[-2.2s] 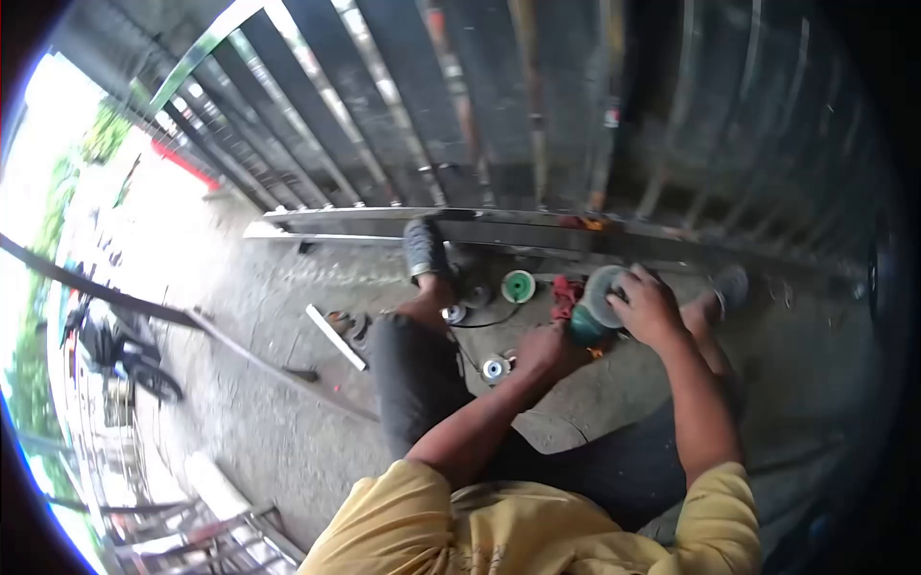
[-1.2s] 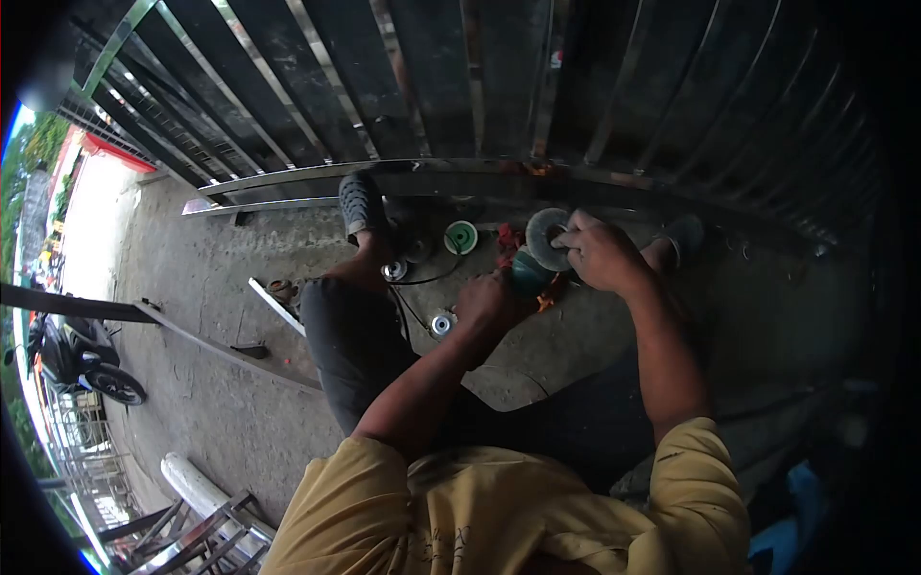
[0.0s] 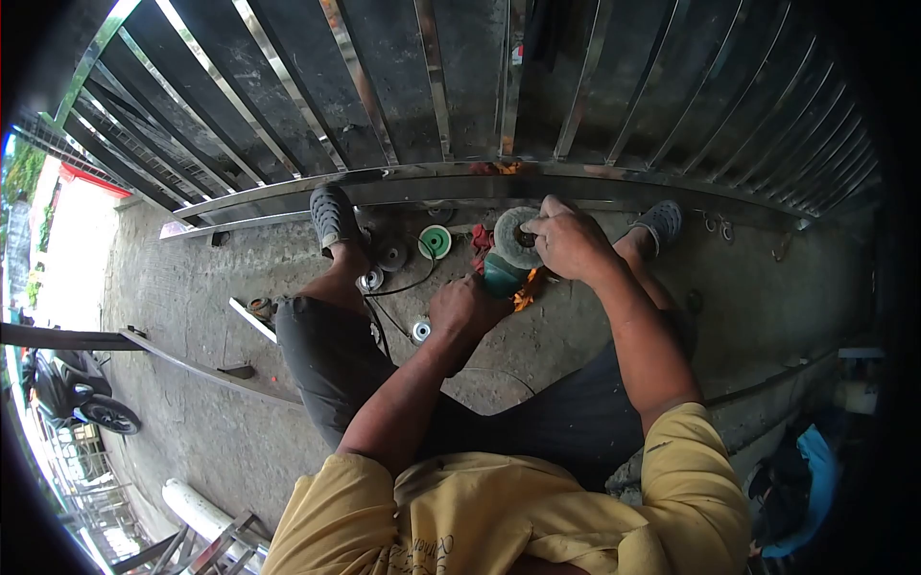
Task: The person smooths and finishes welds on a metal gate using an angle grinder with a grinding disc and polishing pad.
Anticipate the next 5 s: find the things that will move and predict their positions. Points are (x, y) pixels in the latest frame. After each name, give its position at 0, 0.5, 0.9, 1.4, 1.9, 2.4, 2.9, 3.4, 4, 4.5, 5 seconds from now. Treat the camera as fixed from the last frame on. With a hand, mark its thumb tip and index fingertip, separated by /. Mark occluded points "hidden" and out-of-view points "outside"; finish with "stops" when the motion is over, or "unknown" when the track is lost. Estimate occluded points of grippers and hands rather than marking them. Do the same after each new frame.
teal angle grinder with polishing pad: (502, 273) (499, 267) (498, 262) (473, 236) (479, 334) (471, 354) (468, 353) (399, 416) (444, 477) (444, 481) (434, 418)
left hand: (515, 302)/(478, 294) (510, 299)/(476, 288) (508, 292)/(480, 278) (487, 270)/(448, 262) (400, 265)/(422, 245) (412, 268)/(422, 247) (412, 286)/(421, 238) (383, 372)/(425, 330) (469, 457)/(507, 403) (483, 458)/(519, 406) (436, 363)/(452, 338)
right hand: (539, 237)/(535, 234) (560, 211)/(552, 186) (542, 225)/(544, 178) (481, 328)/(475, 281) (498, 421)/(454, 371) (495, 455)/(454, 410) (478, 451)/(439, 387) (411, 497)/(409, 441) (498, 508)/(543, 420) (503, 531)/(479, 442) (442, 366)/(450, 327)

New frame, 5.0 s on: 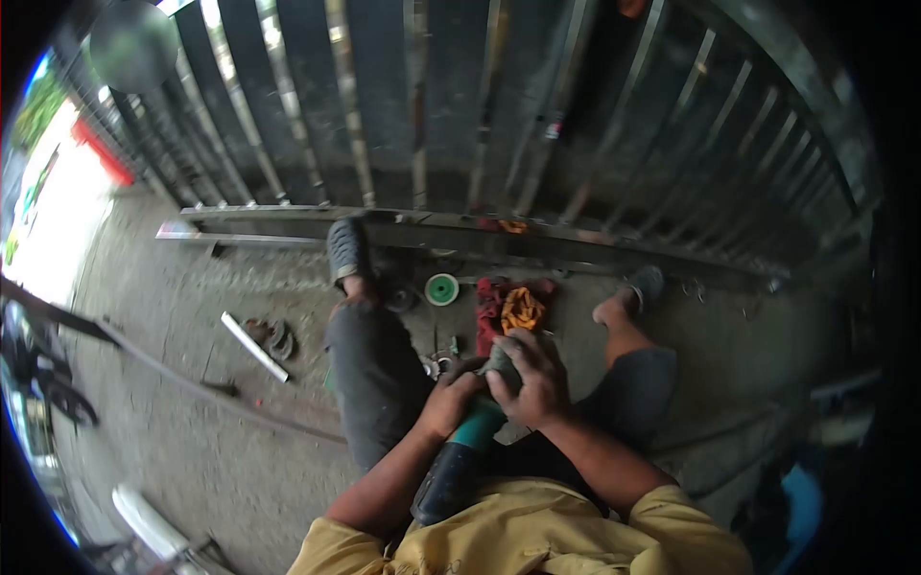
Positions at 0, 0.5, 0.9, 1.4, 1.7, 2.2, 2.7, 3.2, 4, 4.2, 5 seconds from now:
teal angle grinder with polishing pad: (476, 427) (462, 407) (538, 357) (572, 334) (563, 329) (561, 339) (577, 314) (544, 321) hidden hidden (629, 343)
left hand: (480, 376)/(488, 360) (434, 347)/(459, 328) (519, 256)/(513, 271) (593, 382)/(577, 361) (571, 382)/(558, 370) (572, 379)/(561, 375) (578, 363)/(564, 343) (546, 347)/(532, 333) (505, 359)/(500, 353) (477, 336)/(472, 335) (573, 305)/(578, 280)
right hand: (491, 376)/(504, 340) (494, 383)/(500, 344) (579, 350)/(564, 324) (607, 317)/(623, 309) (599, 318)/(596, 303) (591, 308)/(592, 303) (618, 316)/(619, 310) (655, 316)/(657, 312) (648, 298)/(647, 300) (659, 303)/(662, 300) (694, 321)/(699, 308)

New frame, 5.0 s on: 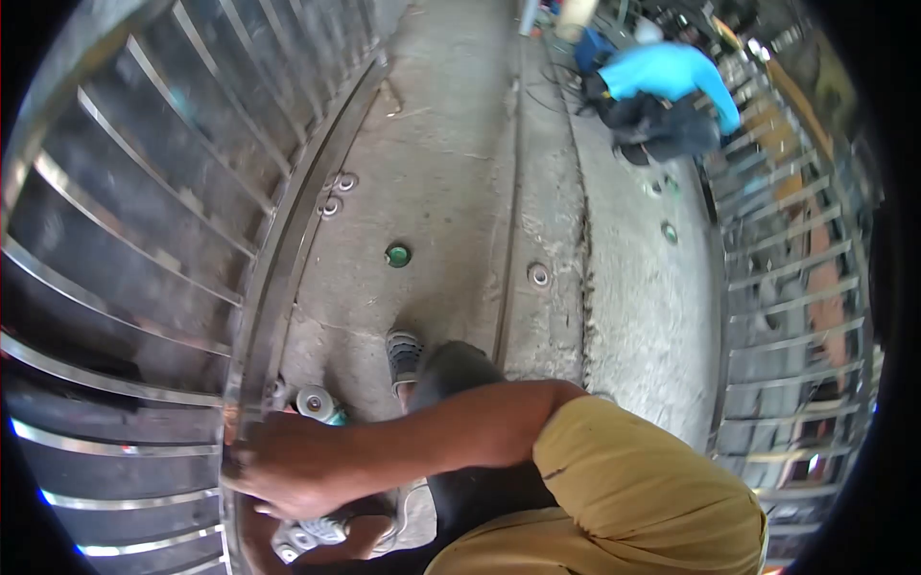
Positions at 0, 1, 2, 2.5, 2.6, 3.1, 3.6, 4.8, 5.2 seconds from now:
left hand: (283, 496)/(261, 471) (175, 206)/(171, 216) (367, 29)/(363, 38) outside/(407, 6) (406, 10)/(400, 16) outside outside outside (659, 1)/(655, 4)
right hand: (269, 498)/(255, 471) (540, 274)/(549, 282) (650, 54)/(657, 69) (626, 79)/(629, 94) (627, 77)/(629, 90) (635, 19)/(640, 31) outside outside (709, 12)/(712, 17)

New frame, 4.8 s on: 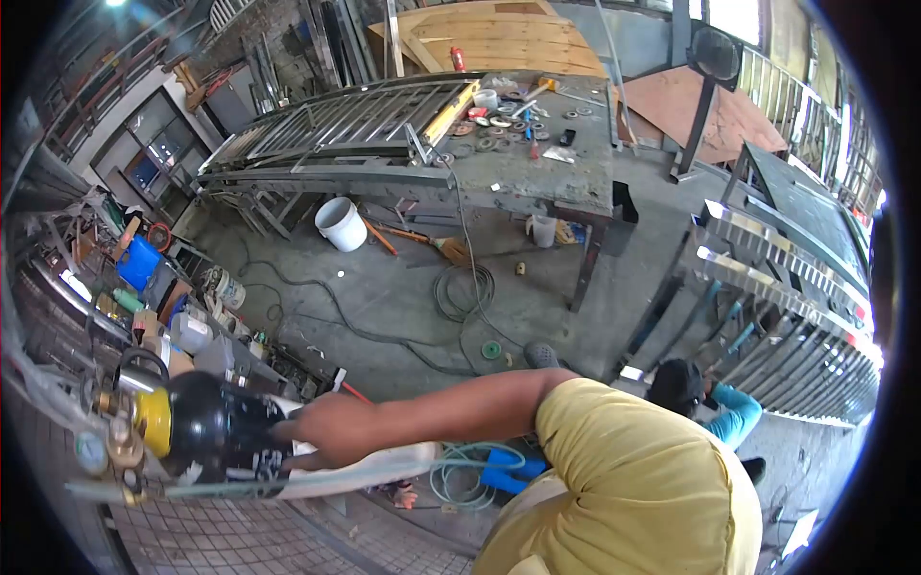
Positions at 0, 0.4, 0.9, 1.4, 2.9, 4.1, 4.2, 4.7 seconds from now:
orange abrasive disc: (460, 129) (460, 129) (460, 129) (460, 129) (459, 130) (495, 123) stops
left hand: (455, 435)/(454, 432) (473, 345)/(472, 351) (481, 283)/(479, 291) (440, 321)/(440, 329) (371, 301)/(370, 313) (407, 308)/(407, 321) (405, 303)/(406, 316) (421, 302)/(424, 312)
right hand: (293, 463)/(290, 434) (488, 190)/(495, 188) (537, 187)/(544, 187) (534, 188)/(543, 188) (459, 135)/(459, 126) (495, 115)/(499, 111) (482, 116)/(485, 110) (463, 142)/(468, 133)

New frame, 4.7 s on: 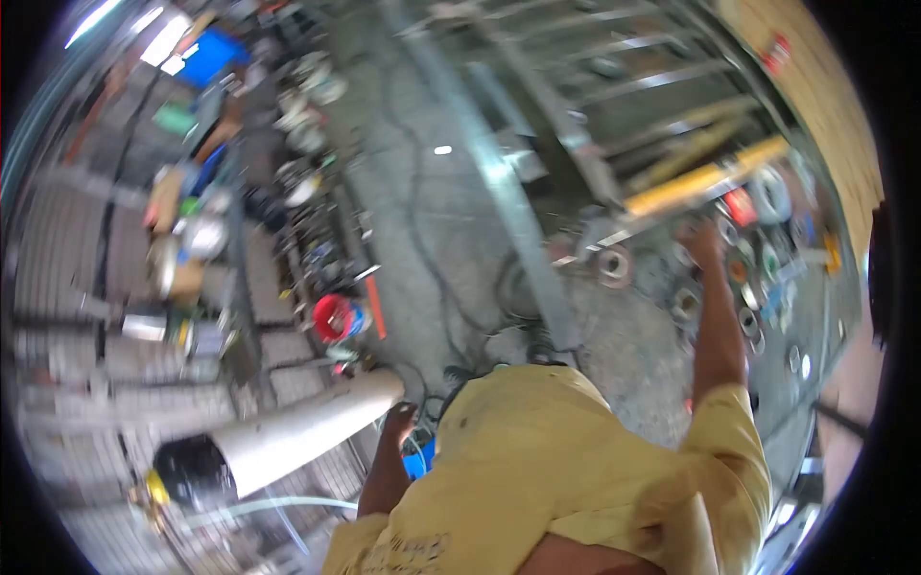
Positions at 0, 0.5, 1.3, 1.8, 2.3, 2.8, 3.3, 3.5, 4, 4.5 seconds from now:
grinding disc with red and green label: hidden (724, 237) (699, 245) (435, 326) (302, 343) (283, 269) (319, 262) (328, 260) hidden hidden
left hand: (415, 407)/(415, 408) (422, 409)/(423, 408) (423, 409)/(422, 411) (388, 370)/(379, 353) (314, 370)/(294, 325) (288, 276)/(286, 257) (317, 282)/(323, 286) (321, 242)/(332, 253) (258, 154)/(264, 156) (303, 153)/(310, 164)
right hand: (680, 231)/(699, 220) (733, 246)/(735, 223) (705, 259)/(709, 225) (437, 324)/(434, 294) (299, 347)/(312, 322) (275, 248)/(292, 235) (296, 85)/(309, 81) (284, 80)/(293, 73) (360, 13)/(366, 11) outside

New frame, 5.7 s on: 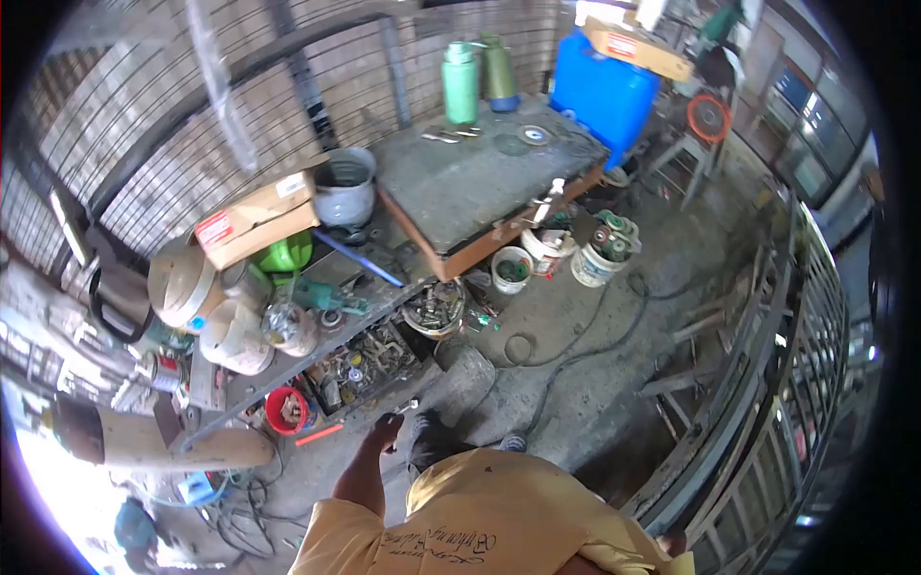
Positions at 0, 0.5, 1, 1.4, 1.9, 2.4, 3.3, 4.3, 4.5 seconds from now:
grinding disc with red and green label: (391, 436) (337, 483) hidden hidden hidden outside outside outside outside
yellow-backed grey polishing pad: (509, 144) (509, 144) (492, 169) (475, 193) (467, 207) (373, 324) (229, 520) hidden hidden
left hand: (404, 416)/(400, 417) (331, 458)/(332, 469) (442, 522)/(453, 532) (449, 515)/(462, 522) (382, 532)/(393, 536) outside outside outside outside
right hand: (666, 520)/(677, 519) (542, 239)/(555, 216) (479, 156)/(492, 143) (452, 206)/(468, 182) (432, 224)/(465, 205) (419, 241)/(454, 220) (221, 508)/(219, 504) unknown

